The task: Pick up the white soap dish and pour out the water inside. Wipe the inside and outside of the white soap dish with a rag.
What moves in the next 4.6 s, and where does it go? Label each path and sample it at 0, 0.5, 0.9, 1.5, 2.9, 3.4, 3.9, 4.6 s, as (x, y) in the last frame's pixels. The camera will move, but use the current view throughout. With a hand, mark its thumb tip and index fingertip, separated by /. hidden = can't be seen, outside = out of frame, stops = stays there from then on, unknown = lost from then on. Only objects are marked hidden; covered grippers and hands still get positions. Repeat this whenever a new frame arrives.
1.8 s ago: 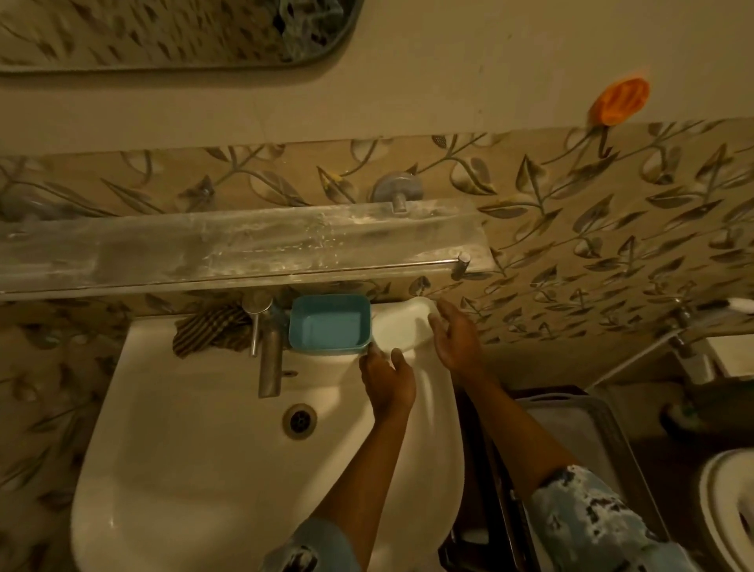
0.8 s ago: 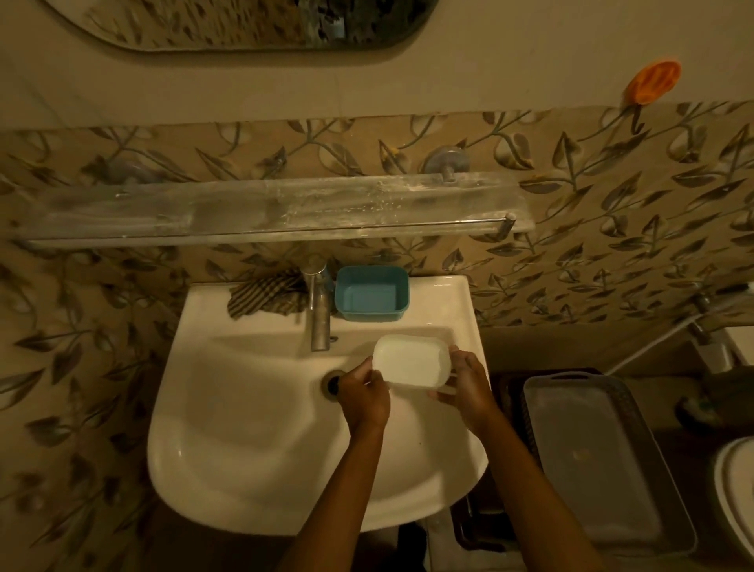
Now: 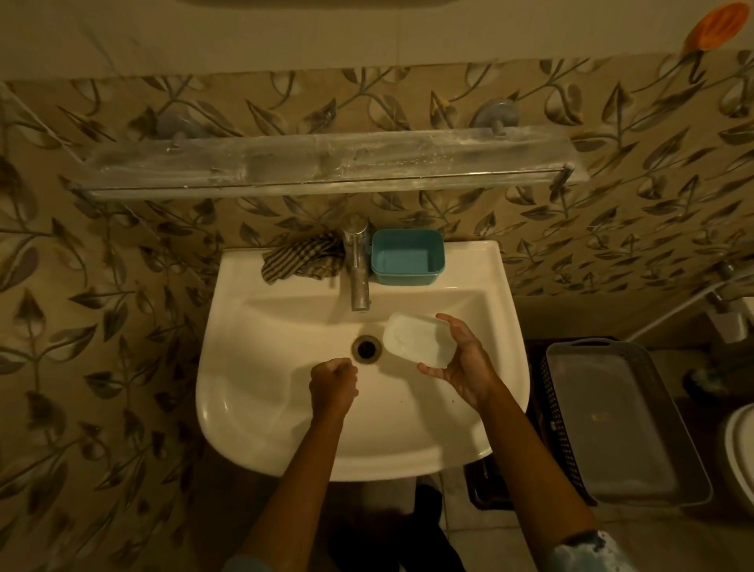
white soap dish: (419, 340) (429, 327) (448, 311) (448, 284) (431, 347) (447, 357) (442, 343) (410, 363)
striped rag: (303, 258) (303, 258) (303, 258) (303, 258) (303, 258) (313, 255) (307, 266) (365, 330)
left hand: (351, 367)/(352, 362) (315, 381)/(317, 375) (315, 382)/(320, 379) (322, 373)/(328, 370) (321, 281)/(304, 253) (326, 247)/(325, 228) (297, 248)/(297, 245) (376, 327)/(374, 302)
right hand: (448, 323)/(433, 319) (457, 311)/(445, 300) (466, 299)/(462, 282) (461, 289)/(451, 262) (450, 336)/(444, 319) (475, 353)/(456, 344) (471, 343)/(444, 332) (432, 374)/(396, 335)

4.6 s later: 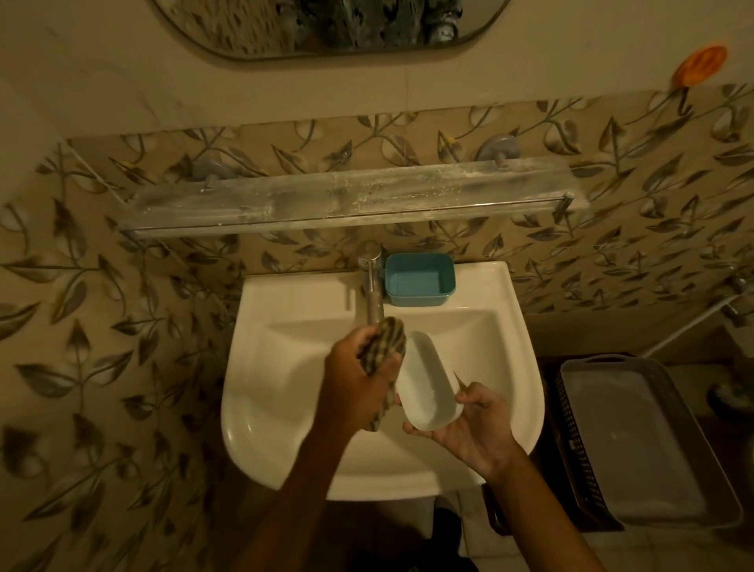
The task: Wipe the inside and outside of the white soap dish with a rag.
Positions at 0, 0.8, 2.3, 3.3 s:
white soap dish: (426, 382) (433, 418) (466, 382) (470, 362)
striped rag: (383, 351) (420, 372) (455, 404) (435, 389)
left hand: (394, 349)/(391, 325) (416, 434)/(433, 390) (445, 424)/(470, 410) (447, 351)/(461, 366)
right hand: (448, 392)/(412, 356) (447, 373)/(416, 387) (477, 350)/(452, 360) (477, 369)/(466, 334)

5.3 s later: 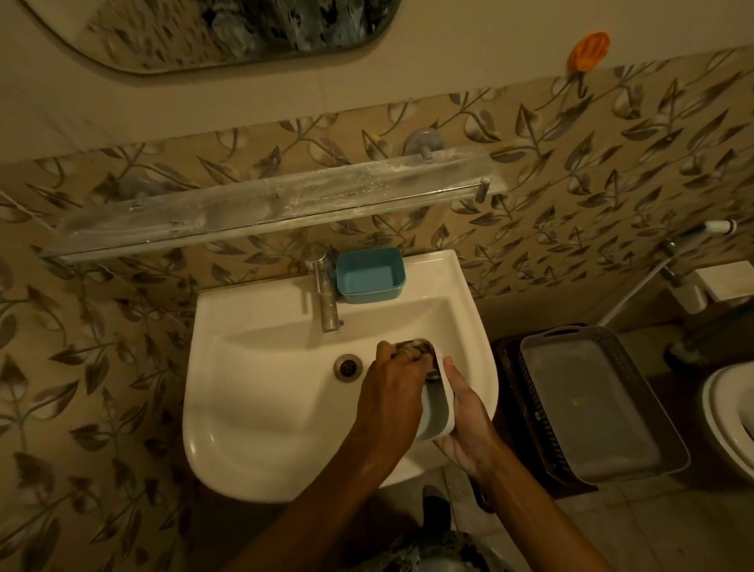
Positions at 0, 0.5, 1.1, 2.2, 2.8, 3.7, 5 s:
white soap dish: (435, 399) (439, 386) (438, 385) (417, 366) (395, 360) (406, 380) (390, 356)
striped rag: (419, 355) (425, 356) (388, 410) (395, 399) (360, 397) (351, 395) (348, 361)
left hand: (427, 374)/(425, 348) (430, 379)/(443, 360) (382, 390)/(399, 379) (414, 394)/(395, 365) (337, 342)/(321, 322) (358, 388)/(350, 362) (351, 337)/(348, 303)
right hand: (445, 360)/(414, 362) (443, 352)/(411, 357) (446, 355)/(419, 356) (417, 337)/(419, 330) (430, 367)/(411, 353) (403, 366)/(412, 343) (392, 319)/(391, 290)

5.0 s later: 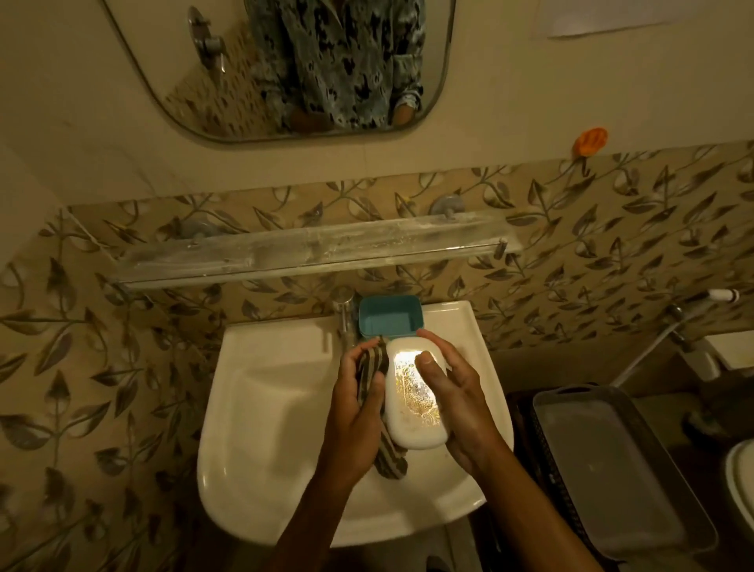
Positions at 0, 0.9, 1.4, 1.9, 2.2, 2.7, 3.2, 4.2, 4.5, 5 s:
white soap dish: (416, 393) (427, 390) (399, 386) (414, 414) (422, 447) (422, 428) (418, 432) (405, 388) (417, 413) (438, 405)
striped rag: (377, 395) (399, 415) (361, 393) (359, 435) (350, 463) (380, 417) (386, 392) (439, 409) (385, 429) (279, 356)
left hand: (381, 372)/(380, 341) (403, 392)/(407, 347) (368, 364)/(360, 326) (373, 387)/(391, 354) (390, 404)/(421, 386) (387, 411)/(404, 372) (393, 418)/(394, 370) (443, 453)/(458, 395) (382, 392)/(388, 362) (279, 324)/(268, 320)
right hand: (419, 358)/(419, 331) (427, 359)/(427, 335) (404, 377)/(408, 360) (412, 390)/(411, 371) (417, 425)/(409, 408) (428, 399)/(419, 391) (419, 391)/(402, 384) (450, 395)/(423, 388) (443, 395)/(425, 381) (462, 389)/(444, 377)

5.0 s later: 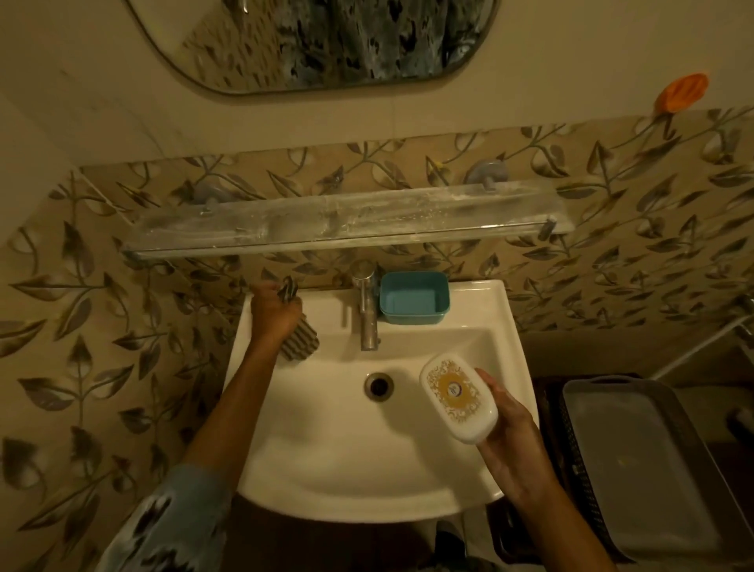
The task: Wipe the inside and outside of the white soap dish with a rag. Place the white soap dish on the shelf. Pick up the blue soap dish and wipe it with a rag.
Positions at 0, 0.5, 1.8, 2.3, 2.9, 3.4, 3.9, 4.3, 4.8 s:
white soap dish: (458, 397) (477, 391) (287, 248) (287, 195) (292, 215) stops
striped rag: (296, 330) (330, 300) (317, 305) (317, 305) (317, 305) (317, 305) (338, 300) (331, 308) (335, 325)
blue soap dish: (413, 296) (413, 296) (413, 296) (413, 296) (413, 296) (413, 296) (412, 296) (430, 313) (405, 342)
left hand: (296, 298)/(286, 292) (341, 323)/(338, 294) (268, 275)/(254, 239) (257, 215)/(242, 171) (265, 232)/(256, 197) (252, 282)/(253, 278) (348, 318)/(331, 278) (335, 318)/(315, 312) (346, 317)/(330, 278)
right hand: (487, 385)/(468, 369) (502, 383)/(483, 367) (310, 282)/(282, 240) (319, 217)/(332, 177) (321, 229)/(333, 202) (418, 301)/(416, 293) (431, 315)/(422, 289) (440, 306)/(442, 309) (419, 364)/(413, 336)

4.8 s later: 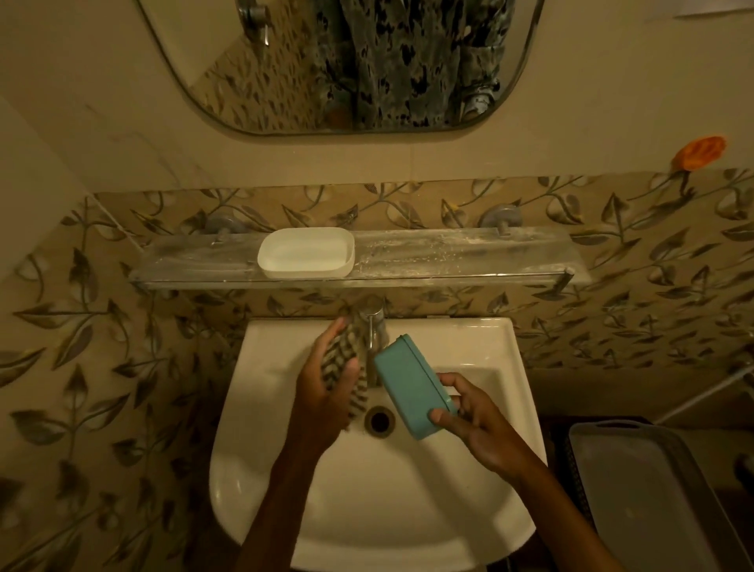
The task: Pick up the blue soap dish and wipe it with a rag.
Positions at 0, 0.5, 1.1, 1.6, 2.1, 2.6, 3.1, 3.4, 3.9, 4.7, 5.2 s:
striped rag: (344, 368) (435, 463) (431, 483) (409, 455) (347, 462) (348, 488) (336, 436) (379, 476) (428, 484) (448, 501) (439, 498)
blue soap dish: (413, 386) (417, 380) (427, 394) (419, 396) (405, 429) (405, 442) (389, 452) (418, 476) (427, 448) (416, 446) (462, 472)
left hand: (355, 360)/(340, 318) (435, 473)/(450, 431) (425, 501)/(439, 447) (408, 468)/(415, 418) (331, 432)/(325, 395) (343, 454)/(338, 413) (338, 441)/(337, 385) (389, 504)/(384, 429) (415, 511)/(435, 440) (445, 544)/(460, 454) (424, 489)/(437, 421)
right hand: (428, 412)/(422, 381) (430, 437)/(419, 400) (433, 459)/(419, 416) (418, 462)/(405, 428) (424, 469)/(405, 439) (437, 438)/(405, 439) (401, 438)/(369, 420) (433, 424)/(409, 451) (477, 418)/(450, 449) (474, 429)/(455, 468) (493, 428)/(476, 469)

